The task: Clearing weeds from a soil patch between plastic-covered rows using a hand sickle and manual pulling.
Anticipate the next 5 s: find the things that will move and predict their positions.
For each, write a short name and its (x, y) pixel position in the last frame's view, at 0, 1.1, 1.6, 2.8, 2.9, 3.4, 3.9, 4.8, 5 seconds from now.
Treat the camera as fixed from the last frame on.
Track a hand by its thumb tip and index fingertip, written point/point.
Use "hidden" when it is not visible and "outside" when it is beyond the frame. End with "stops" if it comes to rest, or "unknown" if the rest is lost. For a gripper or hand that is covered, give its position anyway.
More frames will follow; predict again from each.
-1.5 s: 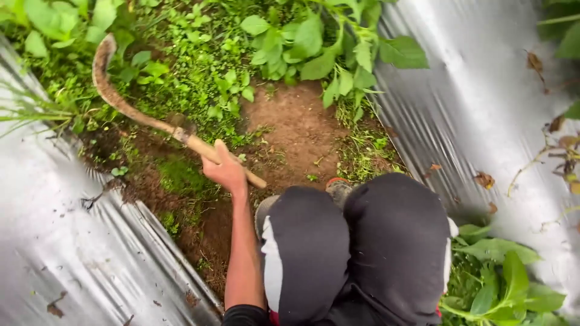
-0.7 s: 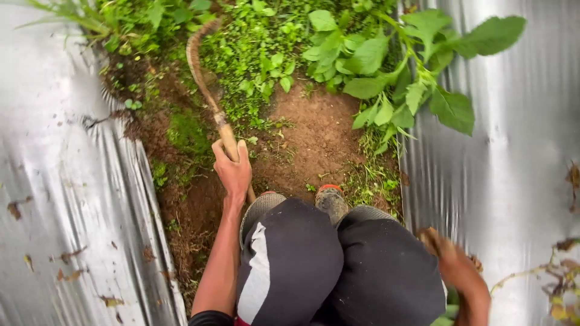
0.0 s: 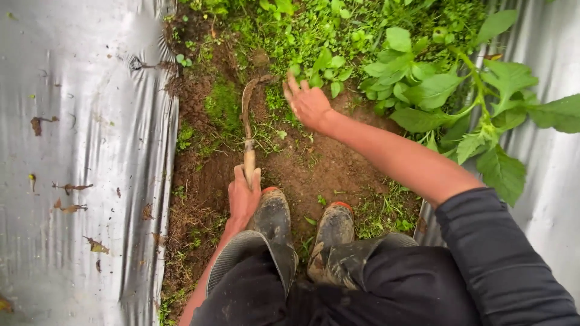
sickle with wooden handle: (248, 141) (273, 134) (274, 149) (269, 166) (259, 154) (255, 131) (271, 156) (251, 149) (258, 176)
left hand: (258, 173)/(250, 172) (277, 159)/(272, 163) (274, 174)/(269, 177) (272, 187)/(265, 193) (267, 178)/(260, 183) (265, 161)/(263, 166) (276, 179)/(267, 181) (265, 185)/(256, 191) (261, 203)/(255, 207)
right hand: (299, 107)/(289, 87) (328, 96)/(332, 100) (324, 130)/(334, 136) (339, 157)/(345, 160) (338, 157)/(344, 160) (337, 156)/(346, 160) (332, 156)/(344, 158) (342, 157)/(347, 159) (343, 157)/(347, 159)

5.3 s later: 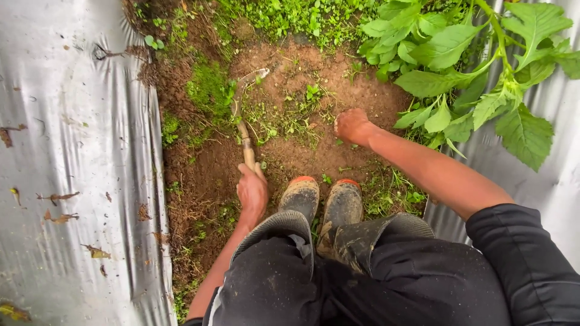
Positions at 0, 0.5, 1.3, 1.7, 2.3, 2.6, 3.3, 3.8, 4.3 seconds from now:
sickle with wooden handle: (246, 138) (271, 152) (262, 128) (244, 122) (269, 159) (249, 161) (252, 148) (266, 168) (286, 166)
left hand: (263, 171)/(258, 174) (274, 176)/(269, 180) (268, 155)/(260, 158) (264, 151)/(261, 157) (273, 185)/(265, 189) (260, 185)/(254, 190) (265, 173)/(259, 180) (271, 200)/(266, 204) (285, 191)/(277, 198)
right hand: (345, 132)/(349, 133) (347, 133)/(350, 132) (348, 134)/(352, 135) (346, 131)/(351, 132) (342, 129)/(349, 129) (296, 122)/(316, 91) (303, 138)/(302, 134) (316, 148)/(306, 145) (332, 140)/(324, 139)

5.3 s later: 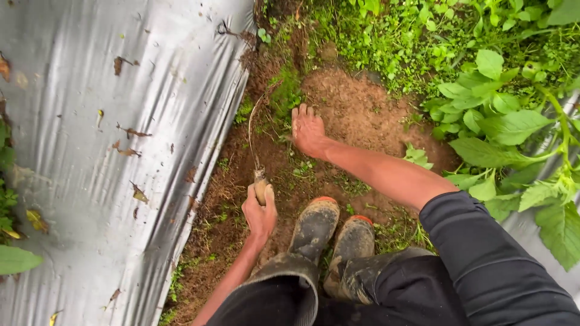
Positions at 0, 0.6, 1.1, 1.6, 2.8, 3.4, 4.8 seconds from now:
sickle with wooden handle: (257, 166) (263, 172) (256, 167) (273, 175) (267, 181) (266, 172) (256, 152)
left hand: (268, 187)/(265, 188) (276, 190)/(270, 194) (276, 185)/(268, 189) (281, 192)/(277, 198) (276, 198)/(270, 203) (278, 191)/(271, 195) (269, 171)/(259, 181)
right hand: (288, 138)/(297, 109) (315, 131)/(309, 129) (326, 147)/(331, 139) (327, 149)/(332, 140) (329, 151)/(334, 143) (332, 152)/(335, 143) (332, 147)/(321, 132)

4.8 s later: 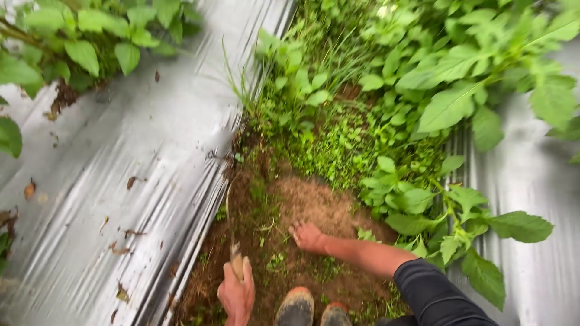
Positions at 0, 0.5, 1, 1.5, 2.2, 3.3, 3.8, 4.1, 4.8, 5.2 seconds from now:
sickle with wooden handle: (234, 245) (234, 245) (235, 242) (241, 237) (245, 248) (244, 252) (253, 257) (243, 248) (237, 271) (233, 288)
left hand: (245, 261)/(236, 273) (246, 259)/(242, 268) (244, 259)/(242, 260) (250, 255)/(245, 264) (252, 264)/(249, 273) (252, 267)/(246, 273) (261, 274)/(259, 285) (251, 266)/(247, 276) (247, 286)/(244, 296) (243, 297)/(236, 303)
right hand: (298, 237)/(287, 226) (298, 238)/(289, 227) (297, 239)/(302, 241) (298, 239)/(297, 234) (302, 240)/(300, 236) (299, 239)/(299, 236) stops

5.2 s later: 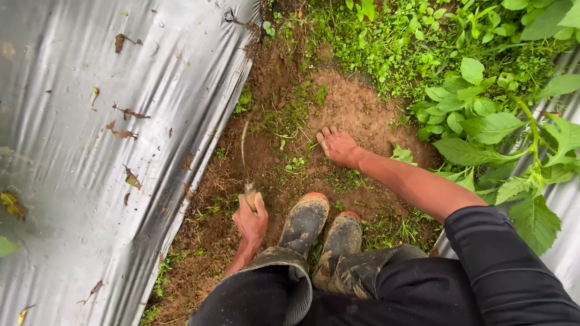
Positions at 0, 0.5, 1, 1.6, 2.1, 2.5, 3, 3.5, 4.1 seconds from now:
sickle with wooden handle: (248, 184) (254, 180) (252, 175) (256, 165) (257, 165) (257, 180) (255, 182) (248, 192) (257, 166)
left hand: (258, 194)/(251, 198) (260, 193)/(257, 201) (262, 189)/(257, 196) (265, 183)/(258, 188) (266, 183)/(260, 192) (265, 198)/(257, 204) (264, 198)/(256, 207) (260, 202)/(255, 208) (265, 182)/(262, 192)
right hand: (327, 146)/(322, 139) (328, 147)/(322, 138) (326, 146)/(323, 139) (324, 145)/(321, 139) (324, 144)/(322, 139) (325, 143)/(326, 136) (309, 118)/(308, 102) (276, 108)/(290, 84) (287, 132)/(284, 111)

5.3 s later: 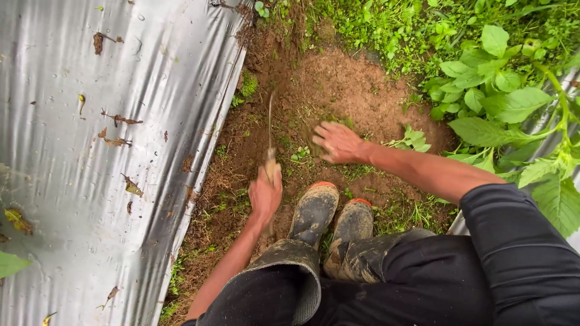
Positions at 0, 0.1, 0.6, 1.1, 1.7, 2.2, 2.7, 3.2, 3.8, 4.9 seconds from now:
sickle with wooden handle: (271, 149) (275, 171) (265, 196) (262, 197) (278, 170) (277, 152) (275, 172) (286, 169) (287, 165) (292, 153)
left hand: (279, 173)/(275, 182) (280, 188)/(276, 197) (276, 209)/(266, 213) (272, 210)/(265, 220) (281, 192)/(274, 198) (288, 172)/(281, 175) (283, 189)/(277, 194) (290, 188)/(284, 191) (291, 188)/(281, 190) (298, 174)/(289, 179)
right hand: (321, 156)/(315, 140) (327, 163)/(321, 146) (320, 152)/(317, 132) (296, 133)/(283, 110) (327, 171)/(329, 160) (314, 125)/(317, 117) (329, 133)/(335, 136) (341, 183)/(330, 150) (344, 165)/(325, 127) (344, 155)/(335, 140)

